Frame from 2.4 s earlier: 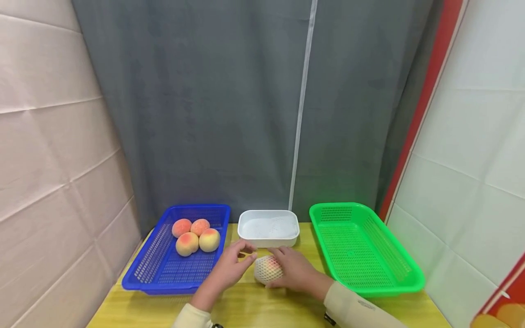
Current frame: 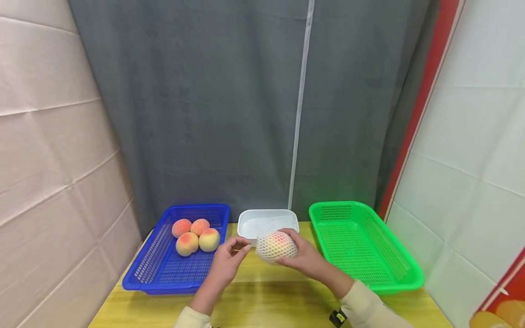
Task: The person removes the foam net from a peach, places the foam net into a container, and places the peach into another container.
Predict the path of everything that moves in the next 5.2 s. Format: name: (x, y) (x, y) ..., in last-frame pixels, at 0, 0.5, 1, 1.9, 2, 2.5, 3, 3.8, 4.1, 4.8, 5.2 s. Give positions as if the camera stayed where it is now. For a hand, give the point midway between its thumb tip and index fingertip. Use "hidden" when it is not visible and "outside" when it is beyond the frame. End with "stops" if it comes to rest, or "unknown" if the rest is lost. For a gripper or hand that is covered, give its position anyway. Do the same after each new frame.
yellow-pink peach: (277, 247) (277, 250) (274, 252) (272, 254) (271, 254) (265, 255) (263, 255) (260, 256) stops
left hand: (250, 247) (257, 248) (261, 256) (265, 257) (265, 257) (261, 258) stops
right hand: (276, 248) (275, 252) (271, 253) (270, 257) (270, 257) (274, 258) (276, 262) (282, 261) (283, 261) (285, 248) (286, 239)

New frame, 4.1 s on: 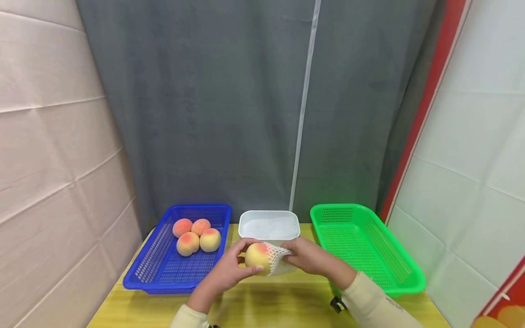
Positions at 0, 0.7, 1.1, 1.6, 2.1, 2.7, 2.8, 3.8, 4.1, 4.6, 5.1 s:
white foam net: (278, 258) (277, 249) (275, 240) (271, 225) (261, 210) (251, 215) (251, 216) (254, 224) (252, 225) (262, 226) (262, 226)
left hand: (261, 258) (259, 256) (258, 256) (258, 256) stops
right hand: (282, 262) (285, 249) (286, 240) (281, 226) (269, 212) (258, 212) (258, 214) (257, 234) (258, 235) (257, 230) (265, 227)

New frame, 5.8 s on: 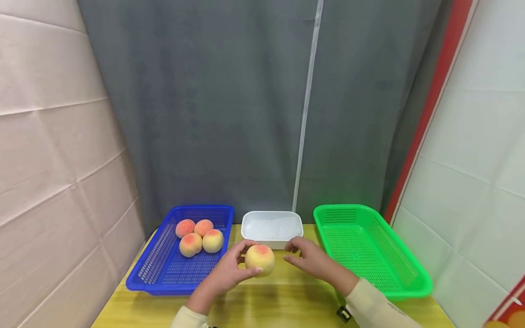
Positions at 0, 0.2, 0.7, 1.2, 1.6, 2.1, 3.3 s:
yellow-pink peach: (260, 261) (260, 261) (240, 255) (208, 247) (188, 244) (180, 243) hidden
left hand: (260, 260) (260, 260) (239, 256) (207, 248) (187, 245) (178, 244) unknown
right hand: (285, 257) (285, 261) (285, 265) (287, 269) stops

